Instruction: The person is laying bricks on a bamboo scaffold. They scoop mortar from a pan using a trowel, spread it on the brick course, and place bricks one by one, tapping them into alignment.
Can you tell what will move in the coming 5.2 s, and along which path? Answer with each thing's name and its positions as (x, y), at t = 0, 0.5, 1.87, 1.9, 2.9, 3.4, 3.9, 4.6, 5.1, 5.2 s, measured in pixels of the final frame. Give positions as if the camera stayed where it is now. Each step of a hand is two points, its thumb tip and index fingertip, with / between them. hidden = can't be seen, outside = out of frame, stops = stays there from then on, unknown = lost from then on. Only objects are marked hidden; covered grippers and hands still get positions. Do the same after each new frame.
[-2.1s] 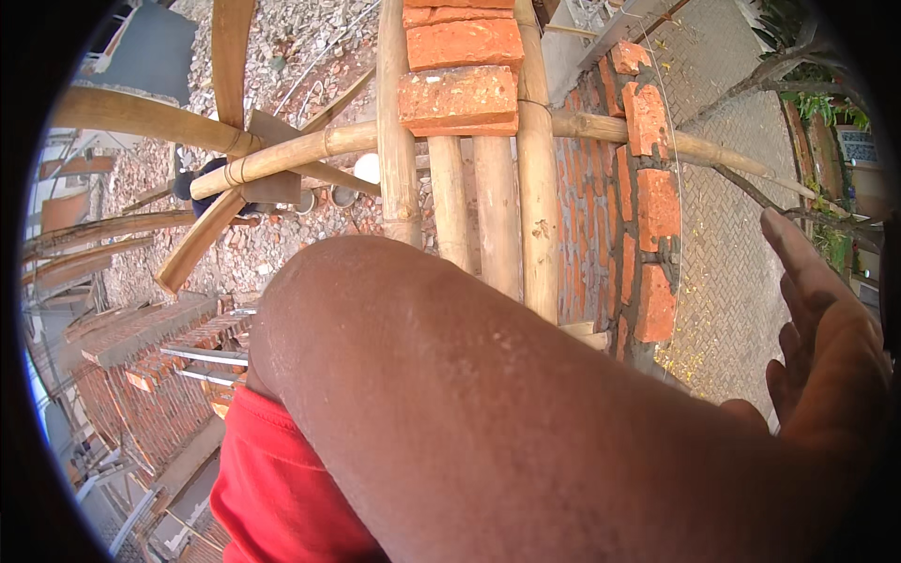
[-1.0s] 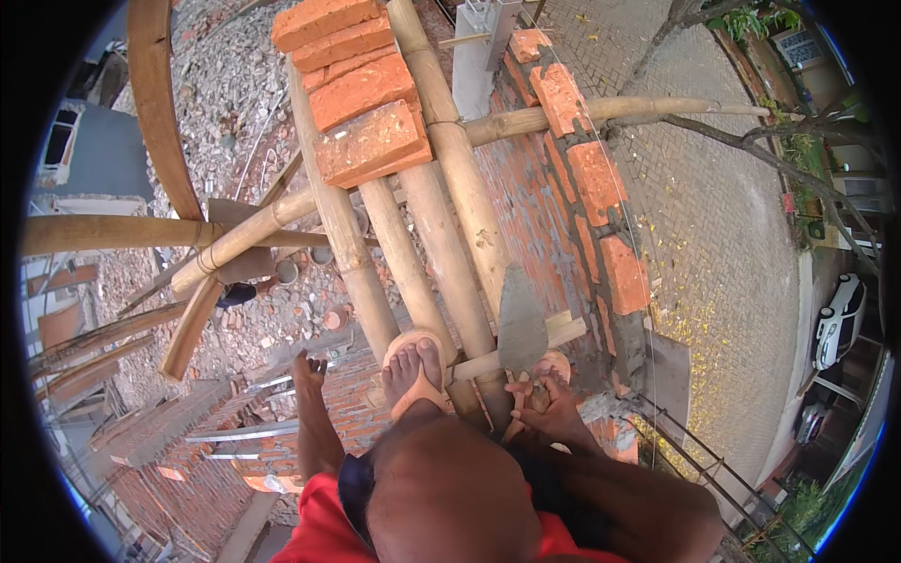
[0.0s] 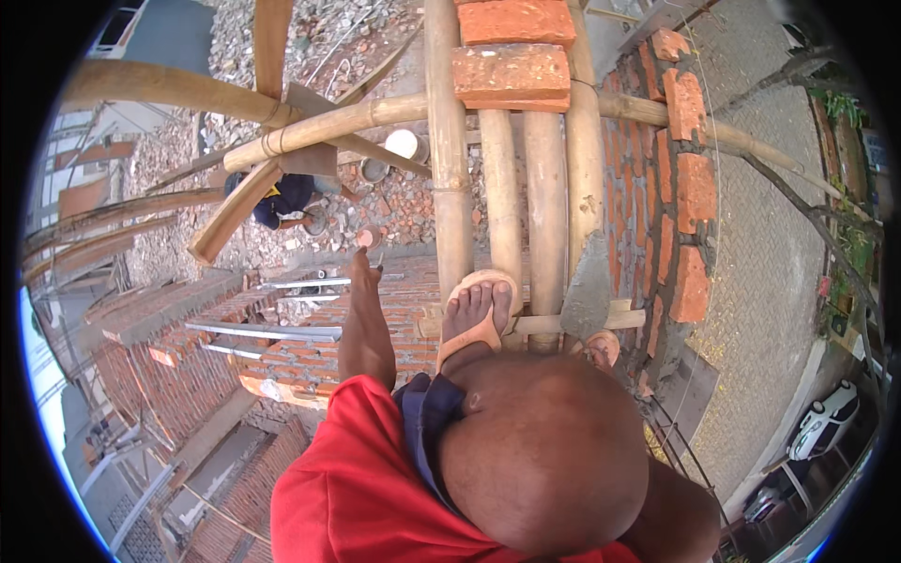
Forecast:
steel trowel with wooden handle: (587, 296) (599, 293) (609, 303) (608, 304) (637, 255) (587, 251) (573, 299) (622, 396) (631, 420) (633, 416)
white bucket of mortar: (314, 221) (314, 221) (357, 244) (356, 244) (499, 204) (499, 195) (493, 195) (486, 188) stops
left hand: (361, 242)/(359, 253) (356, 253)/(355, 259) (306, 273)/(306, 254) (307, 274)/(305, 256) (447, 173)/(461, 243) (383, 150)/(410, 178) (352, 156)/(364, 161) (318, 77)/(315, 65) (360, 45)/(355, 29) (367, 52)/(362, 39)
right hand: (561, 373)/(566, 361) (572, 367)/(580, 356) (580, 369)/(586, 361) (581, 369)/(586, 361) (670, 337)/(681, 314) (638, 299)/(646, 282) (625, 346)/(626, 320) (600, 438)/(602, 433) (604, 440)/(599, 440) (609, 431)/(605, 434)

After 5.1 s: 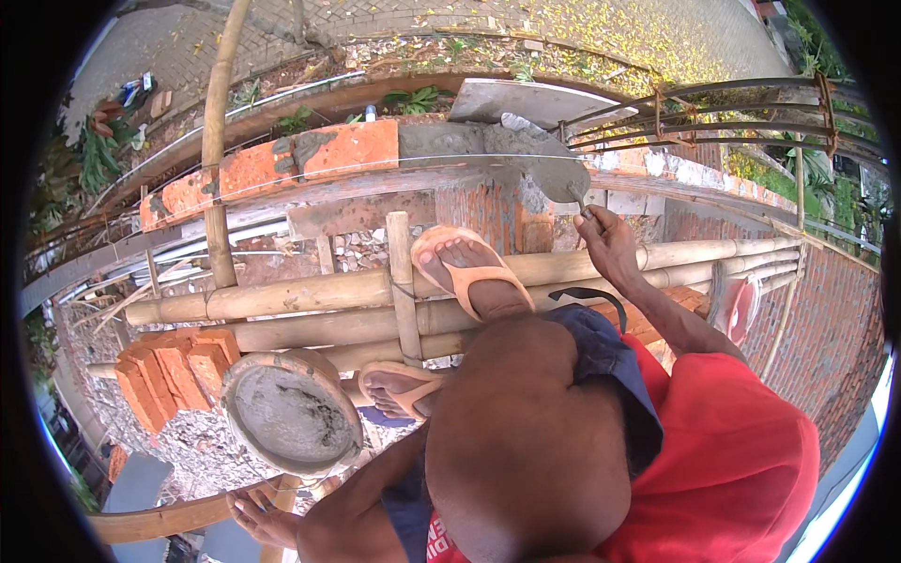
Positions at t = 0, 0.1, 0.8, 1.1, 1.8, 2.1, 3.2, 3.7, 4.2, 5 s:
steel trowel with wooden handle: (560, 177) (554, 174) (573, 183) (538, 205) (546, 205) (540, 203) (497, 190) (558, 201) (565, 210) (553, 187)
left hand: (232, 503)/(225, 492) (234, 501)/(229, 489) (239, 495)/(234, 488) (233, 489)/(228, 482) (238, 490)/(234, 484) (238, 485)/(234, 479) (234, 489)/(230, 483) (233, 487)/(229, 481) (235, 488)/(231, 482) (194, 431)/(176, 439)
right hand: (578, 222)/(584, 220) (567, 215)/(577, 211) (592, 237)/(600, 224) (576, 236)/(577, 236) (582, 225)/(584, 245) (577, 227)/(574, 246) (527, 222)/(530, 247) (592, 230)/(582, 251) (604, 250)/(612, 252) (568, 202)/(571, 189)

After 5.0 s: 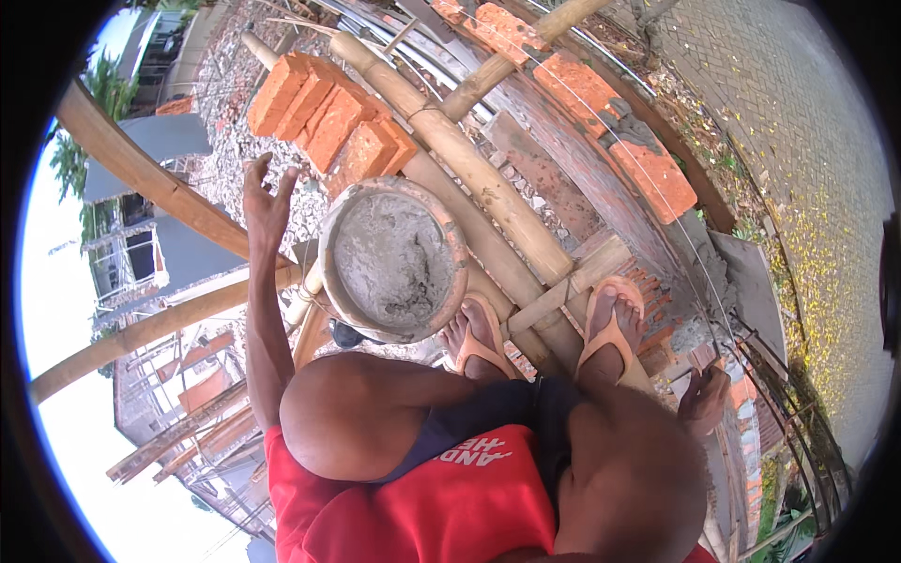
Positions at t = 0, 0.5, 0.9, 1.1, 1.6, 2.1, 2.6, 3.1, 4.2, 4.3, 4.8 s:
steel trowel with wooden handle: (704, 352) (696, 355) (665, 370) (667, 370) (675, 371) (678, 374) (680, 375) (689, 375) (678, 374) (677, 374) (672, 382)
red clay brick: (339, 127) (342, 118) (334, 117) (335, 112) (328, 117) (331, 117) (325, 119) (337, 128) (437, 101) (558, 209) (697, 299)
left hand: (292, 170)/(266, 156) (350, 138)/(327, 118) (332, 131)/(310, 112) (336, 130)/(311, 112) (333, 130)/(304, 119) (337, 132)/(314, 118) (327, 135)/(307, 120) (351, 136)/(317, 118) (399, 144)/(418, 41) (482, 226)/(554, 148) (670, 311)/(719, 293)
right hand: (699, 371)/(709, 368) (678, 397)/(692, 397) (642, 414)/(651, 417) (641, 411)/(649, 416) (647, 407)/(648, 413) (651, 405)/(648, 413) (652, 406)/(649, 412) (646, 410)/(641, 413) (650, 402)/(647, 409) (650, 404)/(645, 411) (646, 404)/(639, 417)

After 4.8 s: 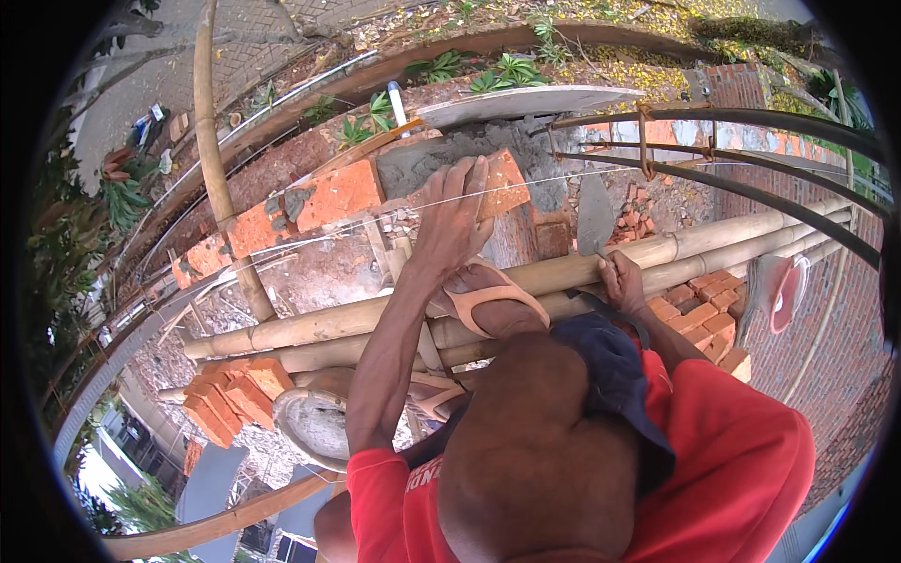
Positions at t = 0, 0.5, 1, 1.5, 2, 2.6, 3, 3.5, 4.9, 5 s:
steel trowel with wooden handle: (595, 218) (593, 220) (592, 222) (595, 222) (596, 219) (596, 232) (591, 222) (566, 132) (536, 212) (540, 206)
red clay brick: (479, 190) (475, 153) stops
left hand: (487, 218)/(484, 158) (488, 177)/(504, 130) (491, 178)/(506, 133) (484, 164)/(473, 127) (486, 165)/(477, 127) (493, 202)/(481, 162) (508, 198)/(492, 155) (483, 191)/(482, 156) (454, 171)/(434, 131) (457, 171)/(433, 133)
right hand: (600, 261)/(611, 272) (601, 264)/(608, 270) (600, 262)/(608, 270) (603, 262)/(611, 272) (603, 261)/(612, 270) (600, 270)/(612, 274) (598, 268)/(612, 268) (557, 208)/(549, 207) (578, 234)/(568, 258) (586, 239)/(577, 260)

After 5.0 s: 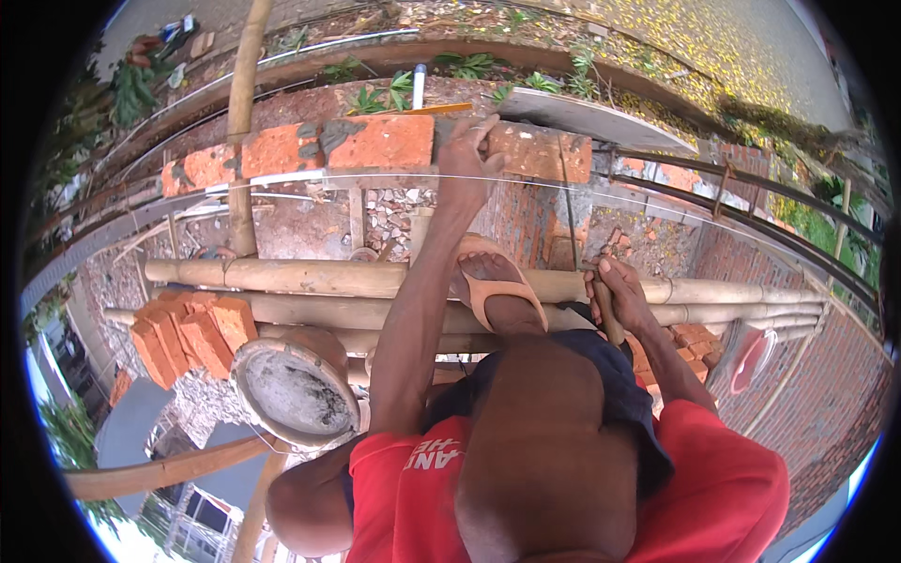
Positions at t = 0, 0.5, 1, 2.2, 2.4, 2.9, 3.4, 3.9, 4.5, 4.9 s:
steel trowel with wooden handle: (570, 218) (524, 226) (257, 245) (193, 374) (75, 351) (205, 348) (216, 271) (226, 259) (233, 257) (193, 272)
red clay brick with pale stains: (206, 343) (206, 343) (221, 321) (232, 354) (236, 359) (196, 402) (201, 364) (190, 364) (204, 337) (203, 339)
red clay brick: (152, 352) (152, 352) (152, 352) (152, 352) (152, 352) (152, 352) (152, 352) (152, 352) (152, 352) (159, 329)
left hand: (505, 161)/(496, 117) (252, 305)/(266, 289) (222, 341)/(237, 339) (224, 370)/(234, 363) (232, 378)/(238, 363) (205, 422)/(197, 399) (201, 384)/(195, 375) (190, 382)/(179, 369) (202, 348)/(196, 335) (157, 355)/(166, 348)
right hand: (606, 260)/(589, 277) (577, 275)/(576, 263) (310, 280)/(308, 248) (205, 347)/(188, 314) (143, 369)/(127, 325) (267, 356)/(269, 325) (284, 315)/(294, 292) (289, 293)/(304, 284) (297, 287)/(308, 272) (257, 304)/(260, 282)

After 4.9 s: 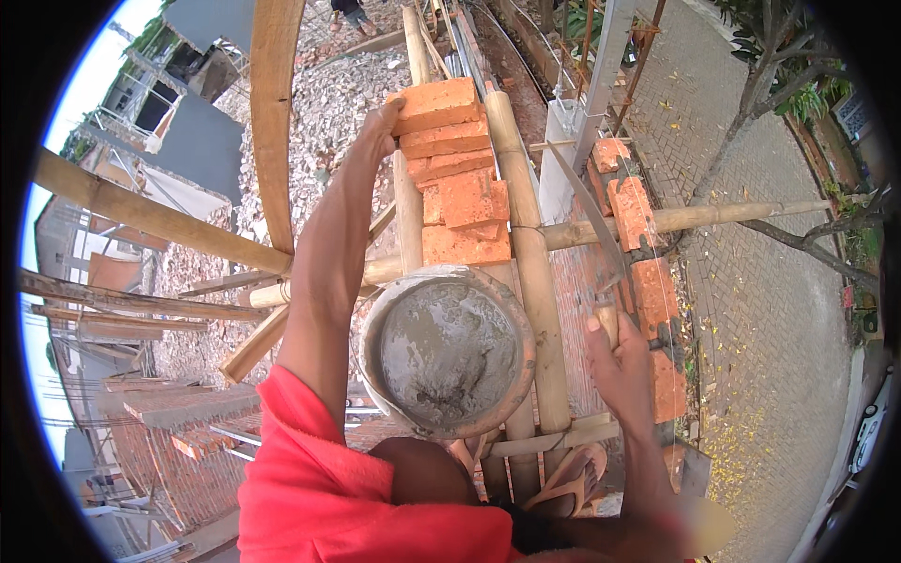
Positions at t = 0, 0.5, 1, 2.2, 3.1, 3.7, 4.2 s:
steel trowel with wooden handle: (598, 236) (454, 85) (399, 70) (511, 133) (732, 436) (719, 343) (619, 439)
red clay brick: (435, 104) (423, 112) (429, 119) (379, 128) (670, 426) (651, 376) (591, 368)
left hand: (404, 97)/(404, 108) (388, 99)/(402, 111) (389, 98)/(407, 126) (339, 118)/(360, 108) (661, 440)/(641, 399) (674, 359)/(662, 340) (579, 351)/(592, 344)
right hand: (586, 331)/(589, 320) (500, 163)/(523, 131) (468, 122)/(480, 79) (539, 184)/(559, 168) (672, 445)/(678, 431) (670, 448)/(682, 432) (608, 451)/(618, 453)

